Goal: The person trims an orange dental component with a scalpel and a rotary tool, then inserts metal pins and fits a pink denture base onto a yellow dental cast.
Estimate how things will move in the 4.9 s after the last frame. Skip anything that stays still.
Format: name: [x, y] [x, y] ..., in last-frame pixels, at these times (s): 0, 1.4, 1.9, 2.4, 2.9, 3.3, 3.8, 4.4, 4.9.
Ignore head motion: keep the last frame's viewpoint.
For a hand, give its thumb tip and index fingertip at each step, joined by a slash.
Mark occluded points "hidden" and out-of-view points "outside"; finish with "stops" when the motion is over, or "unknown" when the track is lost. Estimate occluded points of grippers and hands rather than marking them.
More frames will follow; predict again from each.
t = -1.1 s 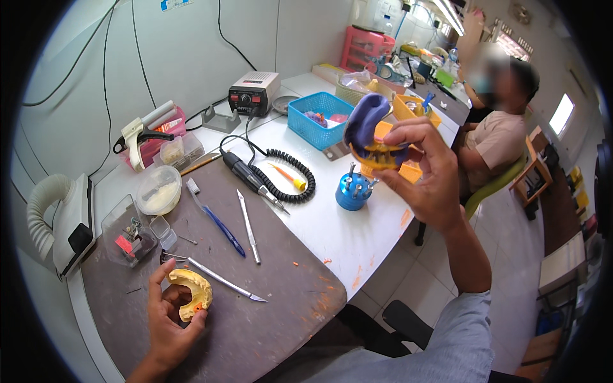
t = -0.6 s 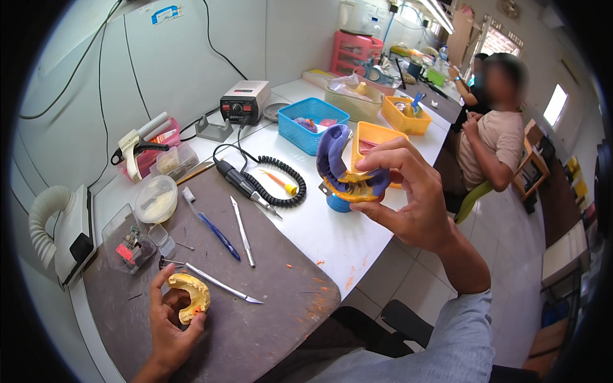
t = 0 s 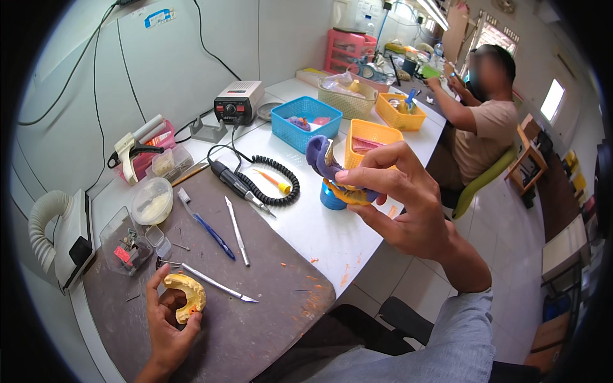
yellow dental cast: [193, 294] [197, 283] [197, 282] [191, 288] [183, 291] [181, 290] [182, 293] stops
purple and orange dental impression trays: [337, 174] [396, 114] [391, 126] [388, 138] [376, 148] stops
left hand: [196, 316]/[162, 264] [204, 310]/[165, 255] [208, 314]/[171, 258] [202, 316]/[167, 266] [198, 323]/[167, 284] [194, 325]/[182, 308] [195, 321]/[180, 307] [194, 329]/[178, 311] outside/[260, 359]
right hand: [354, 208]/[343, 176] [401, 132]/[405, 120] [404, 126]/[408, 118] [394, 143]/[397, 140] [396, 168]/[386, 161] [280, 296]/[281, 287] [286, 277]/[282, 274] [288, 269]/[284, 270] [287, 297]/[279, 303]

